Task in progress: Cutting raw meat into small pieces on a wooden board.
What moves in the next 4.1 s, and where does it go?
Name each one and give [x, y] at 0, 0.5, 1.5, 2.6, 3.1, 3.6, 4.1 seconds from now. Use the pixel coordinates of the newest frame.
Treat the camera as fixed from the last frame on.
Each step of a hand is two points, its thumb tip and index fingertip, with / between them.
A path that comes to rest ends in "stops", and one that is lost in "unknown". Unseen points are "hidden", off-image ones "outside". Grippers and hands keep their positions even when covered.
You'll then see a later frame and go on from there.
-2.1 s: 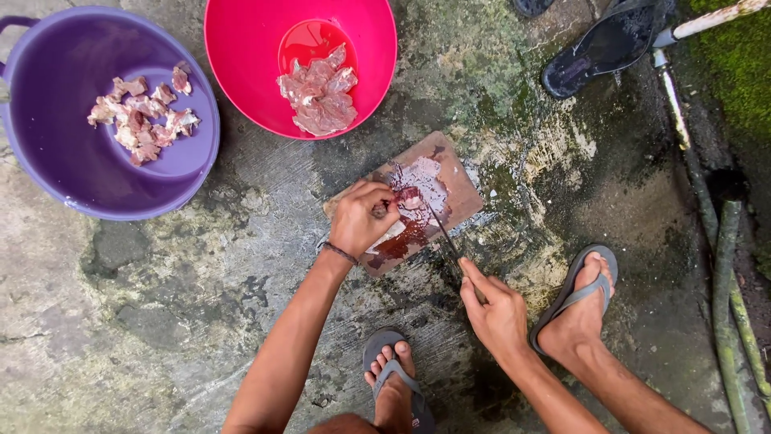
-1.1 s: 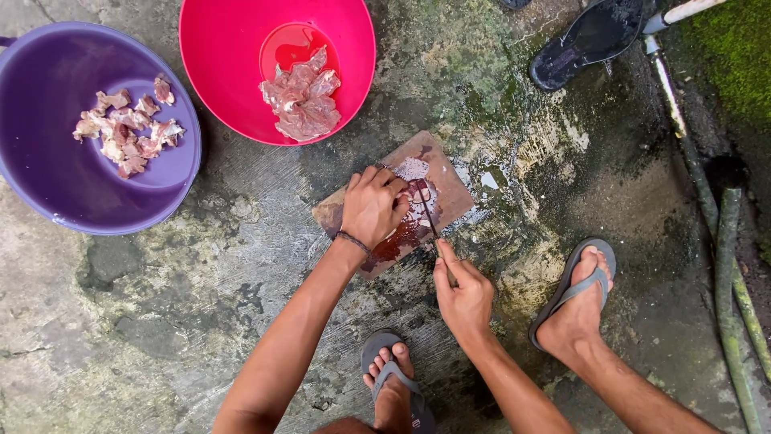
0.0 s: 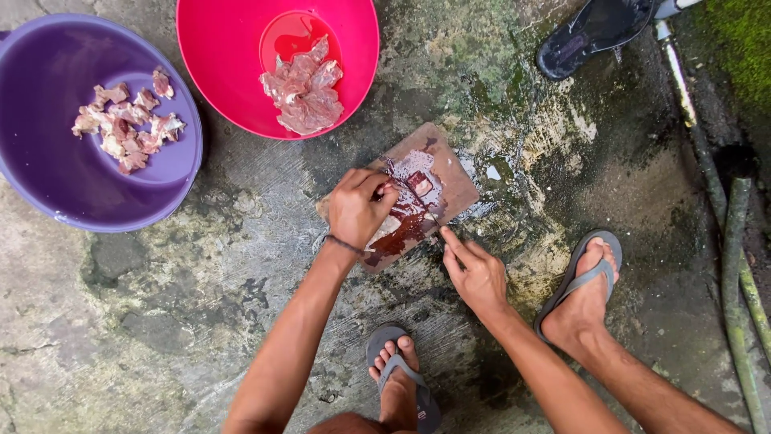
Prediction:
knife with wooden handle: [432, 218] [434, 222] [490, 201] stops
small pink meat chunk: [419, 183] [419, 183] [401, 185] [344, 163] [345, 159] [345, 159] [347, 151]
small reddish meat chunk: [383, 190] [341, 184] hidden hidden hidden hidden hidden
left hand: [388, 185]/[385, 181] [311, 184]/[336, 181] [404, 197]/[402, 168] [336, 186]/[339, 167] [327, 165]/[344, 150] [347, 158]/[346, 145] [341, 151]/[336, 148]
right hand: [449, 250]/[446, 227] [450, 257]/[447, 236] [492, 234]/[501, 209] stops

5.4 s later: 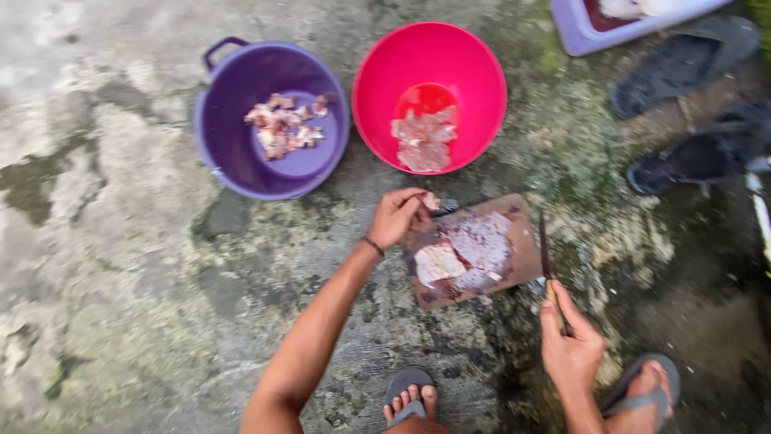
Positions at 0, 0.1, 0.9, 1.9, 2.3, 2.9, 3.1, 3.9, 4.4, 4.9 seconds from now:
knife with wooden handle: [547, 272] [536, 265] [540, 262] [494, 264] [448, 264] [403, 248] [407, 249] [507, 238] [498, 232] [522, 242]
small pink meat chunk: [431, 201] [390, 208] hidden hidden hidden hidden hidden hidden hidden hidden
left hand: [418, 204]/[428, 202] [381, 210]/[396, 199] [257, 99]/[258, 116] [269, 134]/[256, 137] [261, 123]/[249, 132] [263, 123]/[251, 131] [259, 120]/[253, 129] [454, 263]/[445, 251] [272, 151]/[259, 138] [279, 137]/[267, 135]
right hand: [546, 302]/[557, 281] [537, 296]/[546, 273] [542, 295]/[553, 272] [500, 298]/[508, 272] [457, 291]/[463, 257] [417, 277]/[419, 247] [423, 279]/[424, 249] [507, 273]/[519, 246] [502, 270]/[513, 241] [527, 278]/[539, 253]

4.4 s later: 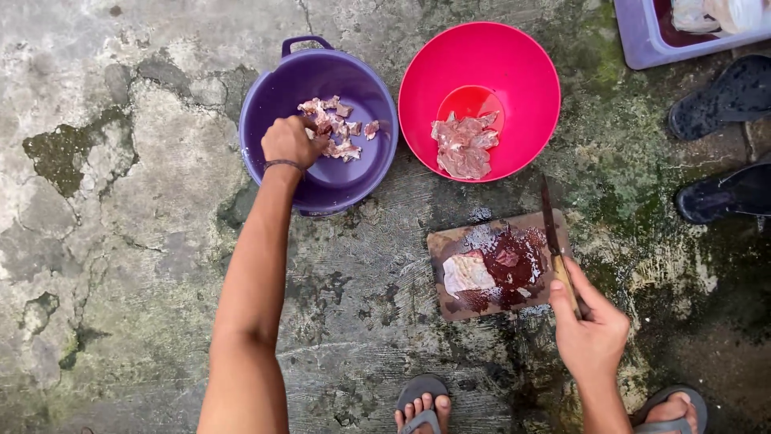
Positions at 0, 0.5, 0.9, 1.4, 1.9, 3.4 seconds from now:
knife with wooden handle: [554, 247] [578, 259] [605, 272] [611, 280] stops
left hand: [324, 139]/[313, 125] [330, 126]/[318, 123] [335, 126]/[330, 129] [527, 274]/[517, 261] [531, 280]/[523, 252] [522, 293]/[543, 272]
right hand: [555, 286]/[570, 258] [578, 298]/[594, 273] [600, 306]/[615, 284] [603, 313]/[620, 292] stops

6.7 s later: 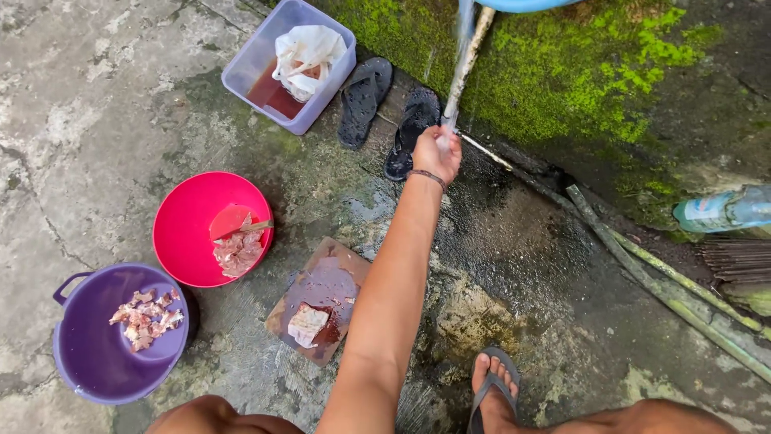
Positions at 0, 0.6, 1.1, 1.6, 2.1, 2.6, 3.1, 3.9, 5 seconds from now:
large pale fatty slab of meat: [307, 324] [307, 324] [307, 324] [307, 324] [307, 324] [307, 324] [293, 315] [304, 312] [415, 172]
small dark red meat chunk: hidden hidden hidden hidden hidden hidden [420, 167] [420, 173] [438, 193]
left hand: [439, 126]/[446, 128] [423, 132]/[444, 121] [402, 132]/[423, 147] [422, 143]/[432, 141] [385, 151]/[395, 144] [407, 136]/[411, 129] [307, 296]/[281, 311] [305, 322]/[286, 304] [412, 169]/[408, 154]

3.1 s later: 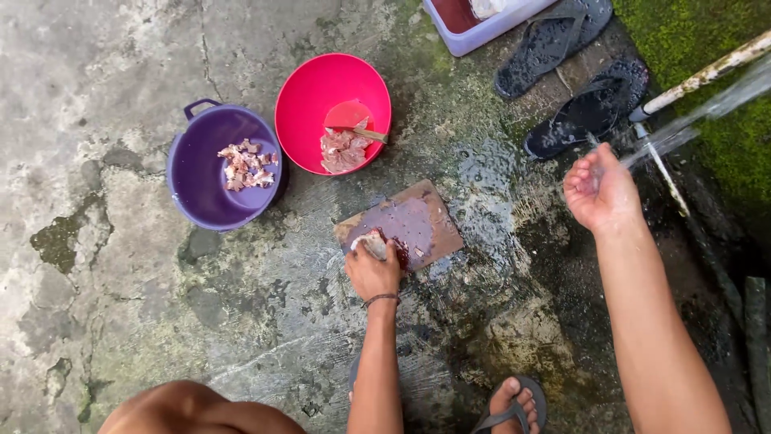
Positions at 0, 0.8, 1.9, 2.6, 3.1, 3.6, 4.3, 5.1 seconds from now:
large pale fatty slab of meat: [371, 245] [381, 248] [578, 182] [578, 193] [582, 178] [582, 181] [584, 182] [552, 177]
small dark red meat chunk: [590, 183] [589, 192] [590, 222] [591, 226] hidden hidden hidden hidden
left hand: [395, 241]/[367, 239] [380, 261]/[373, 235] [580, 180]/[589, 162] [584, 199]/[597, 183] [590, 175]/[601, 177] [592, 186]/[599, 176] [591, 183]/[601, 176] [547, 169]/[558, 145]
right hand: [605, 143]/[594, 161] [606, 150]/[597, 168] [619, 191]/[602, 201] [624, 192]/[604, 201] [614, 183]/[601, 199] [609, 185]/[596, 201] [606, 183]/[592, 201] [613, 159]/[590, 158]

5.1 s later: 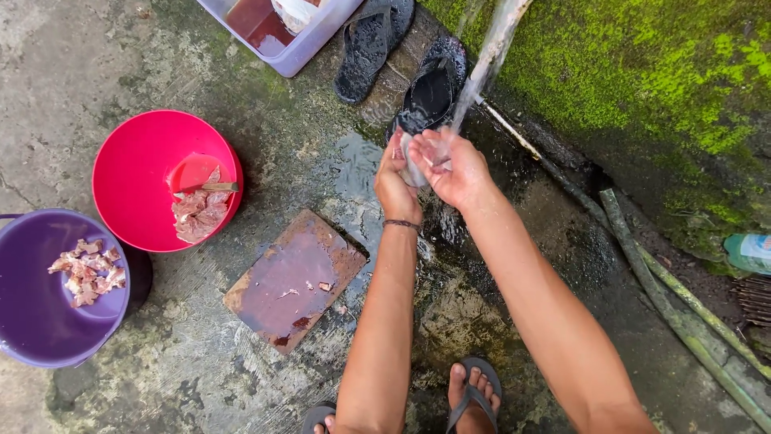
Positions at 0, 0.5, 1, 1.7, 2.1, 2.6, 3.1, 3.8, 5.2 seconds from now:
large pale fatty slab of meat: [411, 163] [443, 160] [443, 150] [442, 163] [441, 154] [444, 154] [445, 144] [426, 175] [434, 260]
left hand: [397, 160]/[397, 133] [413, 124]/[438, 140] [462, 126]/[461, 135] [414, 130]/[441, 152] [428, 124]/[449, 136] [425, 119]/[443, 144] [425, 124]/[446, 139] [417, 139]/[434, 149] [414, 242]/[440, 253]
right hand: [446, 128]/[427, 135] [474, 134]/[472, 154] [503, 129]/[491, 144] [481, 143]/[471, 161] [449, 155]/[447, 179] [431, 154]/[431, 184] [434, 146]/[442, 171] [438, 138]/[432, 151] [325, 129]/[345, 151]

